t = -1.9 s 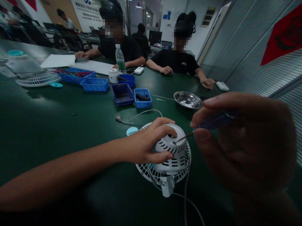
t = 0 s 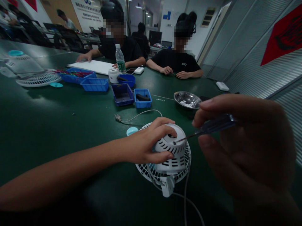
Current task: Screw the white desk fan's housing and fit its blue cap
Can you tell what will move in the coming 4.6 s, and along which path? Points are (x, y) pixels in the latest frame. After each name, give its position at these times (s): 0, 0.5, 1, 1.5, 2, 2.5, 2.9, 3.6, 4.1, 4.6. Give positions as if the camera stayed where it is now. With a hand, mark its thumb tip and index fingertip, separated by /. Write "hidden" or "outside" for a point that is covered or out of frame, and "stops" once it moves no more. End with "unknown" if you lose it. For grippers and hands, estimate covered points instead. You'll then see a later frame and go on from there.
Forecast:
white desk fan: (166, 157) (167, 157) (166, 157) (165, 157) (165, 156) (165, 156) (165, 156) (175, 155) (176, 156) (173, 152)
purple-handled screwdriver: (207, 128) (206, 124) (205, 123) (209, 128) (211, 128) (211, 128) (212, 121) (211, 116) (215, 115) (235, 111)
left hand: (172, 160)/(177, 138) (173, 160)/(177, 137) (172, 160)/(177, 138) (173, 161)/(178, 137) (147, 112)/(142, 117) (132, 134)/(135, 130) (152, 120)/(152, 117) (169, 153)/(177, 142) (168, 153)/(173, 136) (135, 131)/(134, 129)

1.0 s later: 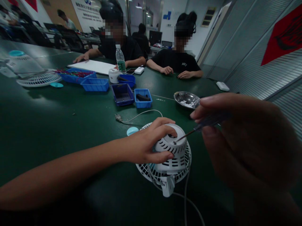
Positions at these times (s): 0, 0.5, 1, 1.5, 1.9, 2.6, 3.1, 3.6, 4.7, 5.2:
white desk fan: (166, 157) (165, 157) (165, 156) (165, 156) (165, 156) (175, 155) (176, 156) (173, 152) (165, 158) (165, 160)
purple-handled screwdriver: (205, 123) (209, 127) (211, 128) (212, 128) (212, 121) (211, 116) (215, 115) (235, 111) (188, 133) (189, 134)
light blue round cap: (133, 131) (133, 131) (133, 131) (134, 131) hidden hidden hidden (135, 131) (181, 133) (185, 135)
left hand: (173, 160)/(177, 138) (173, 160)/(178, 137) (147, 112)/(142, 117) (132, 134)/(135, 130) (152, 120)/(152, 117) (169, 153)/(177, 141) (168, 153)/(173, 135) (135, 130)/(134, 129) (173, 131)/(175, 133) (173, 134)/(171, 135)

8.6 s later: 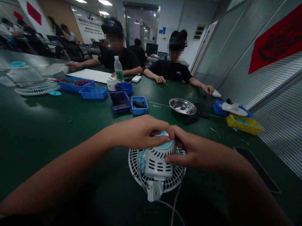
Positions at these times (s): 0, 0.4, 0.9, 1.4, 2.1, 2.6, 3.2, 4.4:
left hand: (167, 140)/(173, 142) (157, 138)/(170, 137) (170, 145)/(163, 140) (158, 137)/(174, 141) (164, 144)/(166, 134) (170, 138)/(170, 137) (163, 138)/(172, 141) (159, 137)/(171, 140)

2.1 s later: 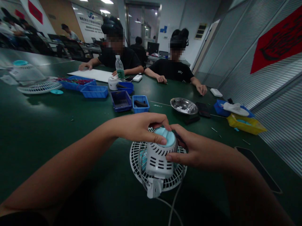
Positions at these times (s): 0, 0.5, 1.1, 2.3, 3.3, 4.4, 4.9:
purple-handled screwdriver: (181, 141) (181, 142) (181, 141) (180, 140) (186, 138) stops
left hand: (166, 143)/(168, 133) (172, 137)/(172, 136) (165, 137)/(174, 140) (162, 136)/(173, 138) (175, 134)/(174, 122) (100, 119)/(98, 115) (136, 120)/(135, 117)
right hand: (164, 158)/(162, 134) (163, 159)/(162, 137) (164, 160)/(162, 137) (164, 159)/(161, 135) (173, 154)/(168, 128) (174, 148)/(171, 139) (175, 146)/(171, 137)

